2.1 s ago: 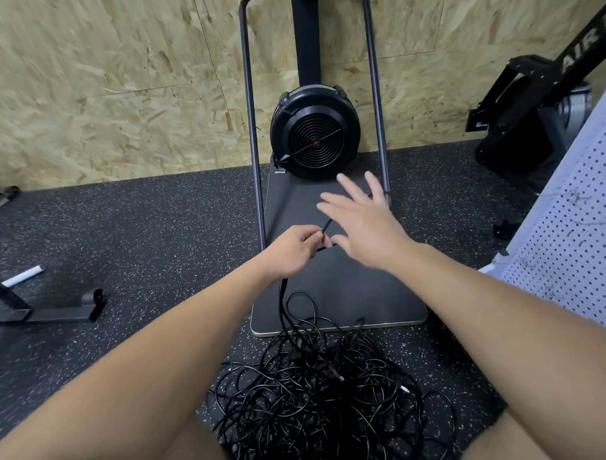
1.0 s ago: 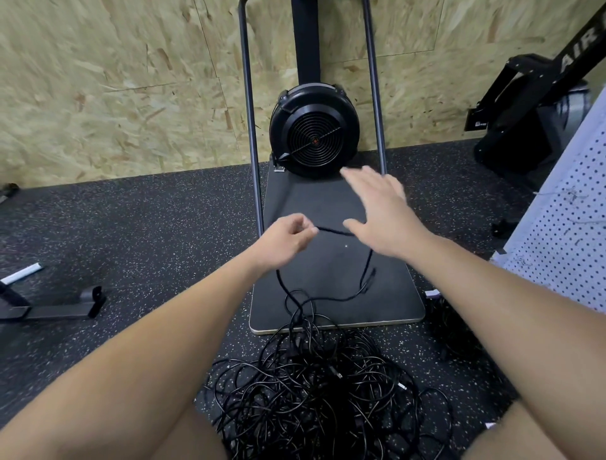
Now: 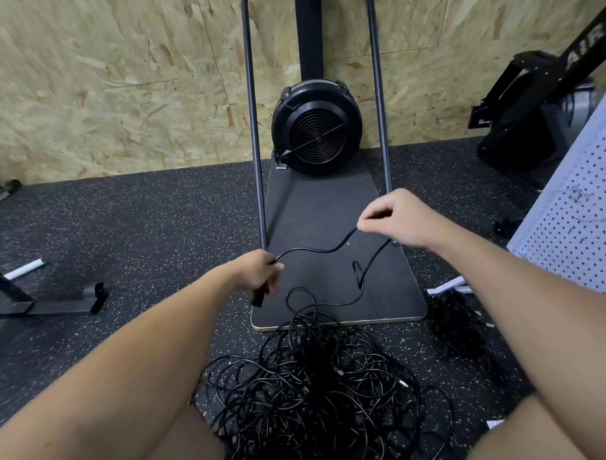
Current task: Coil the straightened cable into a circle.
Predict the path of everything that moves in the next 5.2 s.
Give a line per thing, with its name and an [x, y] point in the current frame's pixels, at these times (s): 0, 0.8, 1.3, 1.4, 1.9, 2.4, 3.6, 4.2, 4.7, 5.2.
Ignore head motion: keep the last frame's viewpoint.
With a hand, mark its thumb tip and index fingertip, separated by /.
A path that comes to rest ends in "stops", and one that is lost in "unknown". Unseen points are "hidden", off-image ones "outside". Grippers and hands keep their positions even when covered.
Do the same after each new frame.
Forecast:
black power cable: [341, 245] [336, 247] [354, 225] [353, 211] [314, 256] [320, 252] [316, 236] [320, 238] [315, 242] [297, 247]
left hand: [279, 264]/[273, 281] [335, 223]/[327, 245] [321, 209]/[312, 227] [319, 214]/[309, 224] [317, 212]/[318, 224] [307, 224]/[308, 235] [296, 213]/[299, 227] [300, 214]/[303, 229] [306, 205]/[311, 218] [303, 220]/[298, 234]
right hand: [359, 226]/[360, 230] [333, 236]/[346, 229] [364, 249]/[367, 247] [365, 231]/[370, 238] [330, 267]/[338, 272] [332, 269]/[342, 279] [314, 270]/[342, 273] [335, 281]/[335, 261] [314, 299]/[326, 265] [298, 274]/[309, 273]

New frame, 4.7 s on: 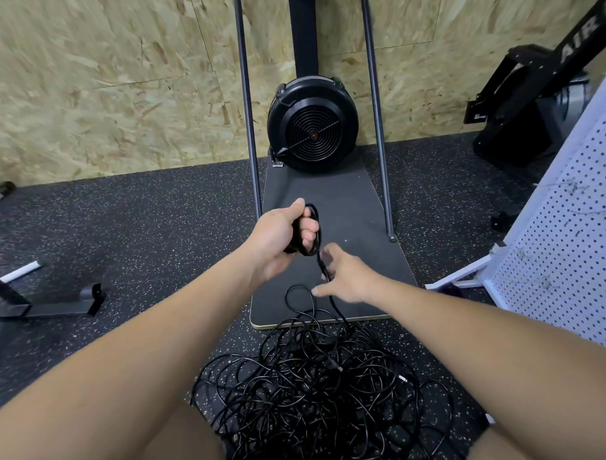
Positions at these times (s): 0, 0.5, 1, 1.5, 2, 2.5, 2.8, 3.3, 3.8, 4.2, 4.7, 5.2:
black power cable: [312, 239] [294, 244] [312, 251] [322, 250] [303, 236] [294, 222] [299, 227] [304, 223] [293, 226] [305, 237] [308, 233] [283, 220]
left hand: [303, 202]/[308, 215] [300, 218]/[295, 231] [331, 249]/[310, 250] [329, 251]/[318, 256] [299, 218]/[300, 224] [296, 204]/[299, 213] [315, 218]/[317, 219] [305, 240]/[312, 228] [308, 243]/[297, 242] [312, 235]/[308, 246] [313, 222]/[317, 223] [282, 202]/[288, 205]
right hand: [312, 296]/[324, 262] [296, 271]/[307, 270] [344, 246]/[337, 247] [352, 244]/[347, 252] [316, 247]/[332, 259] [346, 239]/[340, 239] [325, 266]/[316, 258] [324, 267]/[326, 234] [343, 239]/[351, 230] [349, 224]/[352, 237] [330, 221]/[334, 227] [345, 237]/[353, 237]

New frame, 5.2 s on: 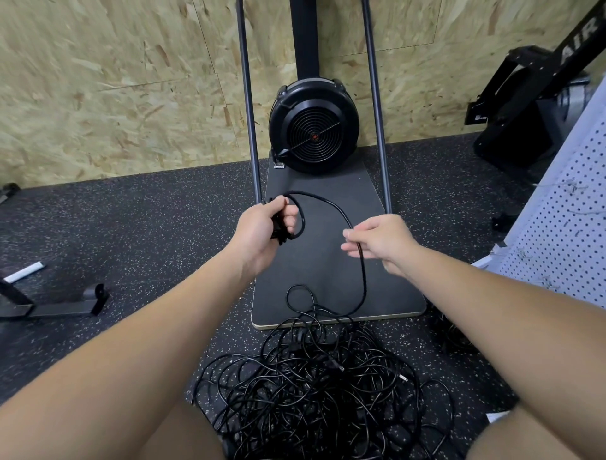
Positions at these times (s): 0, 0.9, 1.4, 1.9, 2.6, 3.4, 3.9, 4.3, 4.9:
black power cable: [284, 220] [309, 234] [314, 234] [296, 220] [302, 227] [298, 233] [300, 227] [295, 233] [319, 247]
left hand: [283, 203]/[289, 205] [328, 229]/[317, 247] [319, 212]/[316, 230] [304, 205]/[308, 208] [312, 228]/[302, 236] [313, 215]/[303, 226] [310, 205]/[301, 219] [306, 207]/[308, 217] [319, 207]/[320, 238]
right hand: [346, 237]/[354, 237] [315, 257]/[330, 237] [349, 253]/[353, 259] [353, 247]/[352, 252] [335, 266]/[336, 255] [353, 229]/[360, 226] [360, 225]/[366, 236] [309, 270]/[329, 272] [308, 235]/[314, 209]

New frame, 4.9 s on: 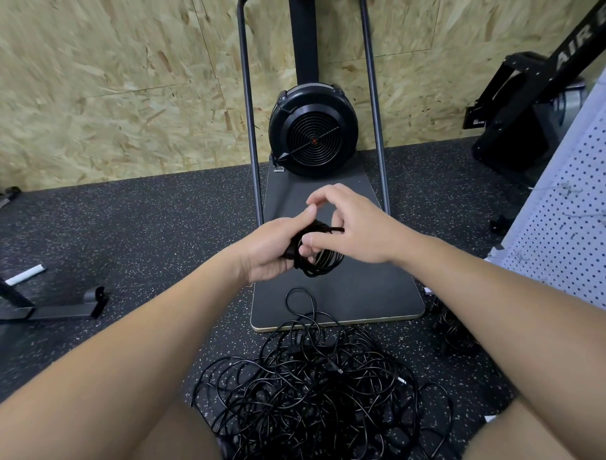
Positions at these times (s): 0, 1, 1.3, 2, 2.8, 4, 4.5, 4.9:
black power cable: [316, 249] [322, 251] [326, 255] [316, 241] [283, 222] [321, 238] [304, 231] [286, 227]
left hand: [316, 210]/[318, 240] [322, 244]/[324, 249] [320, 240]/[319, 243] [320, 215]/[304, 227] [266, 190]/[262, 210] [317, 202]/[303, 225] [293, 197]/[283, 225] [268, 197]/[260, 226]
right hand: [305, 237]/[312, 212] [325, 228]/[337, 246] [324, 230]/[339, 245] [355, 252]/[356, 263] [344, 245]/[343, 260] [336, 233]/[320, 239] [330, 235]/[326, 220] [341, 218]/[341, 231]

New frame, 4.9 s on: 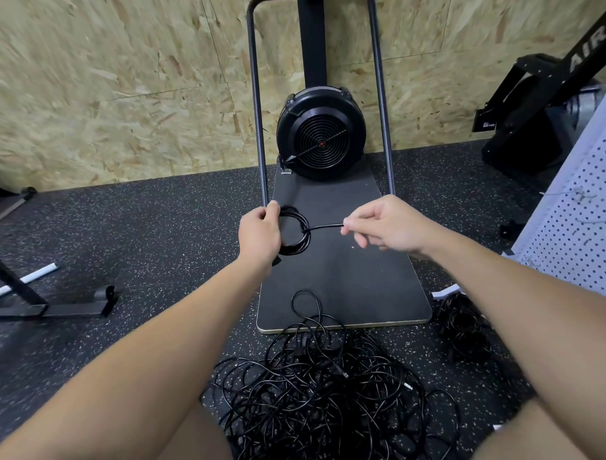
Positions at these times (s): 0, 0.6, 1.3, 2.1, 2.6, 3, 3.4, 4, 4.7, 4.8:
black power cable: [293, 230] [304, 220] [334, 238] [320, 238] [330, 228] [339, 234] [341, 247] [336, 244] [332, 235] [335, 235]
left hand: [275, 200]/[267, 229] [301, 193]/[291, 208] [335, 248]/[325, 247] [315, 225]/[303, 238] [324, 217]/[317, 230] [332, 227]/[321, 236] [335, 244]/[333, 251] [330, 240]/[328, 249] [328, 235]/[334, 239] [334, 233]/[340, 234]
right hand: [348, 222]/[347, 235] [365, 240]/[362, 254] [347, 234]/[352, 235] [362, 227]/[363, 234] [371, 206]/[364, 221] [369, 205]/[356, 207] [358, 213]/[350, 213] [360, 218]/[359, 215] [338, 244]/[330, 255] [340, 247]/[334, 258]

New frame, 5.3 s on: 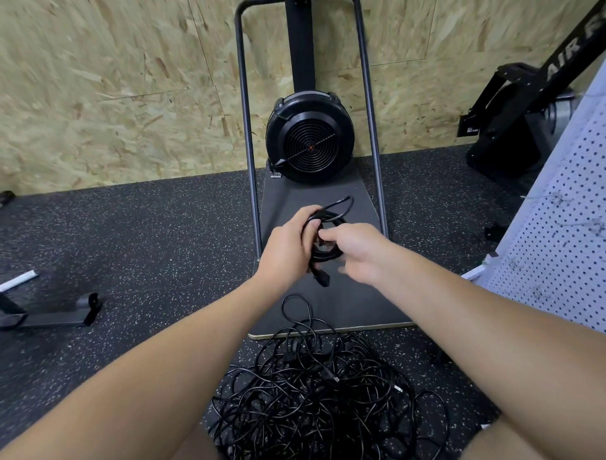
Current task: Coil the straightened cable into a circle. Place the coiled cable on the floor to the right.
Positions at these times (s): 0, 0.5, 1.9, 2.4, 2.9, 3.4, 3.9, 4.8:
black power cable: [324, 237] [308, 237] [326, 238] [324, 241] [324, 241] [319, 235] [336, 234] [463, 334]
left hand: [314, 219]/[321, 209] [293, 221]/[301, 222] [320, 236]/[318, 250] [318, 242]/[308, 244] [318, 241]/[316, 243] [315, 228]/[310, 231] [326, 241]/[330, 222] [456, 339]/[444, 327]
right hand: [320, 237]/[319, 237] [329, 251]/[332, 254] [336, 248]/[336, 241] [334, 257]/[333, 249] [338, 254]/[337, 246] [334, 241]/[327, 246] [351, 226]/[347, 236] [487, 340]/[484, 341]

